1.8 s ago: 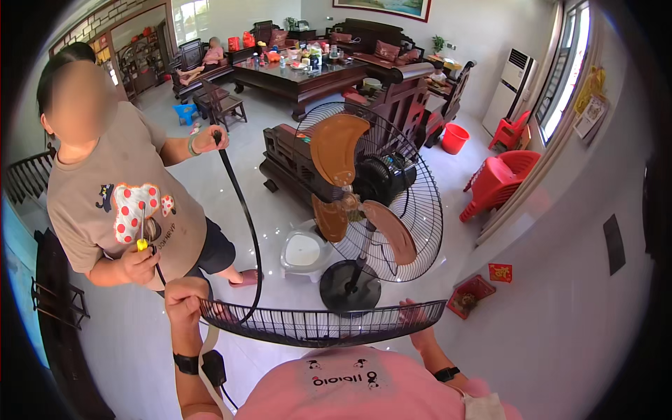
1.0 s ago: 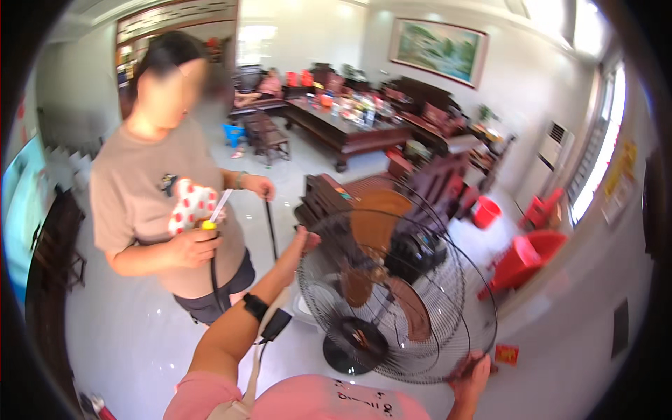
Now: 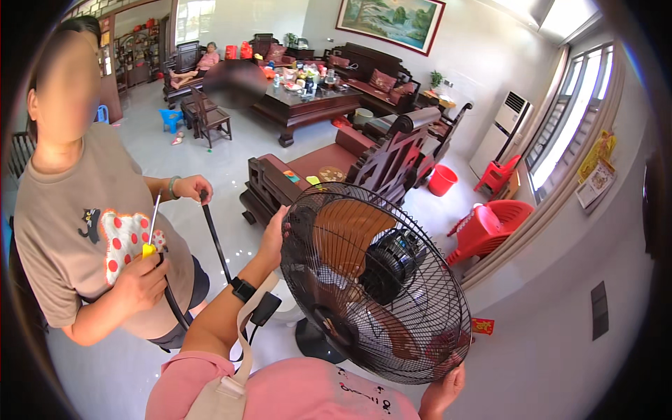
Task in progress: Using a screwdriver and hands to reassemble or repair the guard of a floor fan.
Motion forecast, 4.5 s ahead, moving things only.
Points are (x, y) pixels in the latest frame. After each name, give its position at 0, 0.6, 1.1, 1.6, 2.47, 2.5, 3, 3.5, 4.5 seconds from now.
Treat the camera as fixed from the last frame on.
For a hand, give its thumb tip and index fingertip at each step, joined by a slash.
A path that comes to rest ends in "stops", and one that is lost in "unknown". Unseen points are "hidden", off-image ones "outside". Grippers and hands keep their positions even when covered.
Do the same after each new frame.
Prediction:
right hand: (459, 368)/(455, 351) (451, 372)/(455, 359) (447, 378)/(452, 368) (443, 382)/(444, 379) (446, 372)/(447, 372) (446, 372)/(448, 371) (451, 366)/(453, 365) (456, 362)/(457, 360) (460, 355)/(458, 353)

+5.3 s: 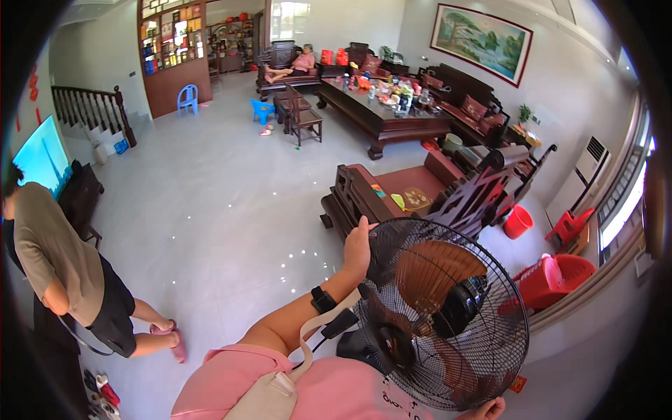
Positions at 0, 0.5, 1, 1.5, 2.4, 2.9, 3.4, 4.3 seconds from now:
black wire front fan guard: (433, 319) (423, 320) (324, 341) (235, 339) (174, 358) (162, 362) (154, 370) (149, 363)
left hand: (359, 219)/(377, 227) (324, 232)/(347, 238) (216, 304)/(238, 303) (180, 358)/(194, 350) (194, 412)/(176, 415) (189, 416)/(174, 413) (167, 410)/(160, 405) (148, 395)/(149, 391)
right hand: (494, 398)/(493, 397) (493, 398)/(491, 394) (440, 358)/(430, 361) (305, 304)/(315, 316) (163, 292)/(171, 296) (139, 297)/(143, 299) (130, 316)/(138, 320) (130, 314)/(140, 318)

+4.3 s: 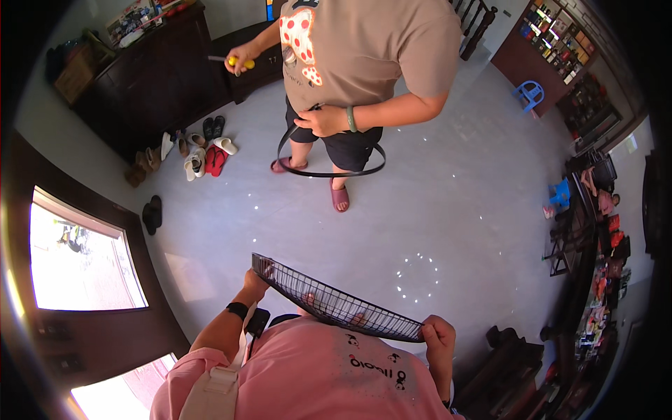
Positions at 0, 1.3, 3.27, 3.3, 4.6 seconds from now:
black wire front fan guard: (336, 304) (334, 296) (345, 317) (348, 317) outside
left hand: (266, 264)/(272, 262) (275, 275)/(270, 258) (284, 266)/(289, 261) (285, 261)/(293, 260) (435, 389)/(432, 389)
right hand: (424, 325)/(422, 334) (422, 322)/(419, 335) (426, 357)/(419, 368) (427, 360)/(420, 371) outside

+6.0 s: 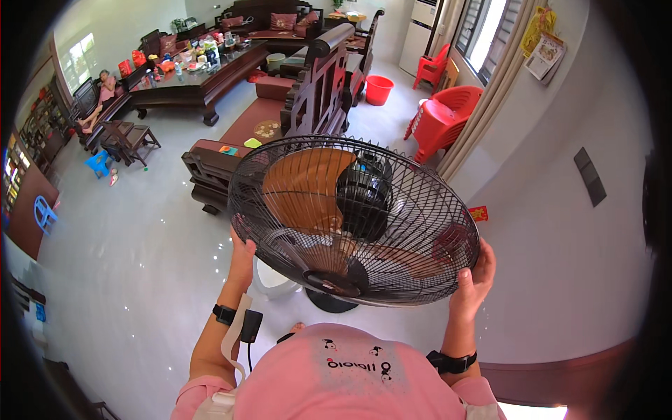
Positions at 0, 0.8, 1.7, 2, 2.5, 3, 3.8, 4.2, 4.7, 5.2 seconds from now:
black wire front fan guard: (350, 231) (349, 225) (351, 222) (352, 219) (360, 214) (363, 209) (359, 206) (360, 210) (356, 210) (368, 207)
left hand: (254, 237)/(239, 217) (252, 233)/(242, 208) (251, 219)/(244, 200) (250, 219)/(244, 198) (253, 213)/(243, 194) (251, 210)/(243, 193) (255, 203)/(250, 189) (255, 205)/(253, 187) (253, 206)/(248, 190) (260, 202)/(252, 185)
right hand: (462, 270)/(479, 241) (463, 268)/(482, 249) (459, 277)/(479, 256) (462, 274)/(481, 255) (477, 263)/(490, 246) (487, 259)/(495, 243) (496, 251)/(502, 236) (499, 252)/(506, 237) (510, 238)/(504, 225) (509, 239)/(507, 228)

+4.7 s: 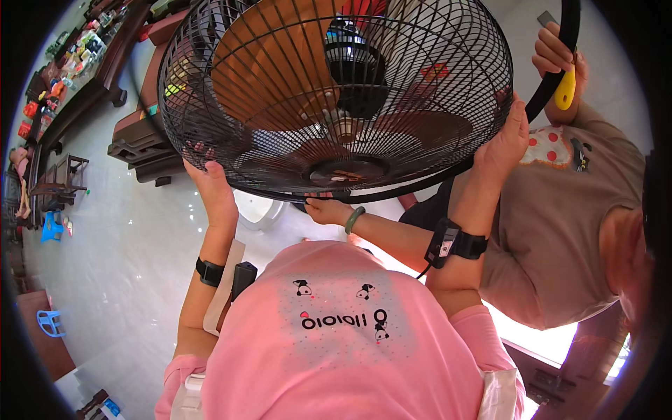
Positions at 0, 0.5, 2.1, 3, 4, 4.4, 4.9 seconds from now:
black wire front fan guard: (338, 103) (350, 94) (347, 101) (348, 111) (343, 94) (352, 91) (353, 102)
right hand: (519, 102)/(506, 87) (514, 102)/(507, 89) (510, 100)/(506, 91) (515, 108)/(512, 98) (489, 106)/(491, 94) (494, 107)/(495, 95) (505, 122)/(505, 111)

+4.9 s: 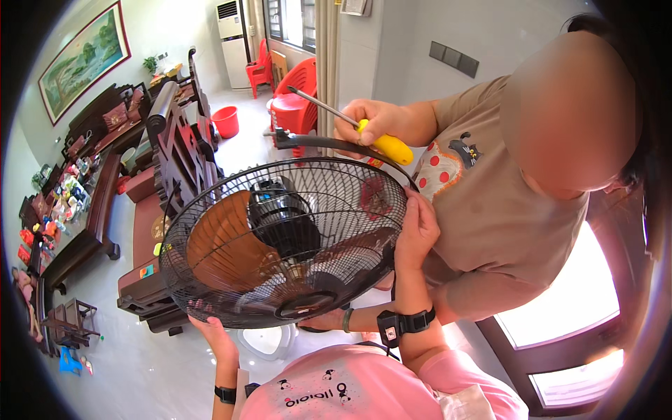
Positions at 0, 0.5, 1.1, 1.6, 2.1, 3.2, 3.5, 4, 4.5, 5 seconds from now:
black wire front fan guard: (289, 248) (289, 256) (298, 256) (295, 256) (295, 257) (302, 258) (299, 258) (287, 249) (273, 268) (275, 259)
left hand: (205, 314)/(189, 303) (209, 319)/(189, 309) (207, 318)/(191, 303) (209, 315)/(190, 301) (216, 330)/(191, 302) (221, 332)/(195, 305) (228, 332)/(198, 307) (235, 311)/(198, 294) (245, 315)/(202, 300) (240, 310)/(198, 295)
right hand: (411, 200)/(408, 190) (410, 222)/(415, 201) (403, 227)/(427, 189) (404, 227)/(426, 196) (405, 228)/(432, 204) (430, 202)/(430, 187) (420, 202)/(426, 177) (415, 190)/(430, 151) (382, 212)/(421, 161) (408, 163)/(423, 128)

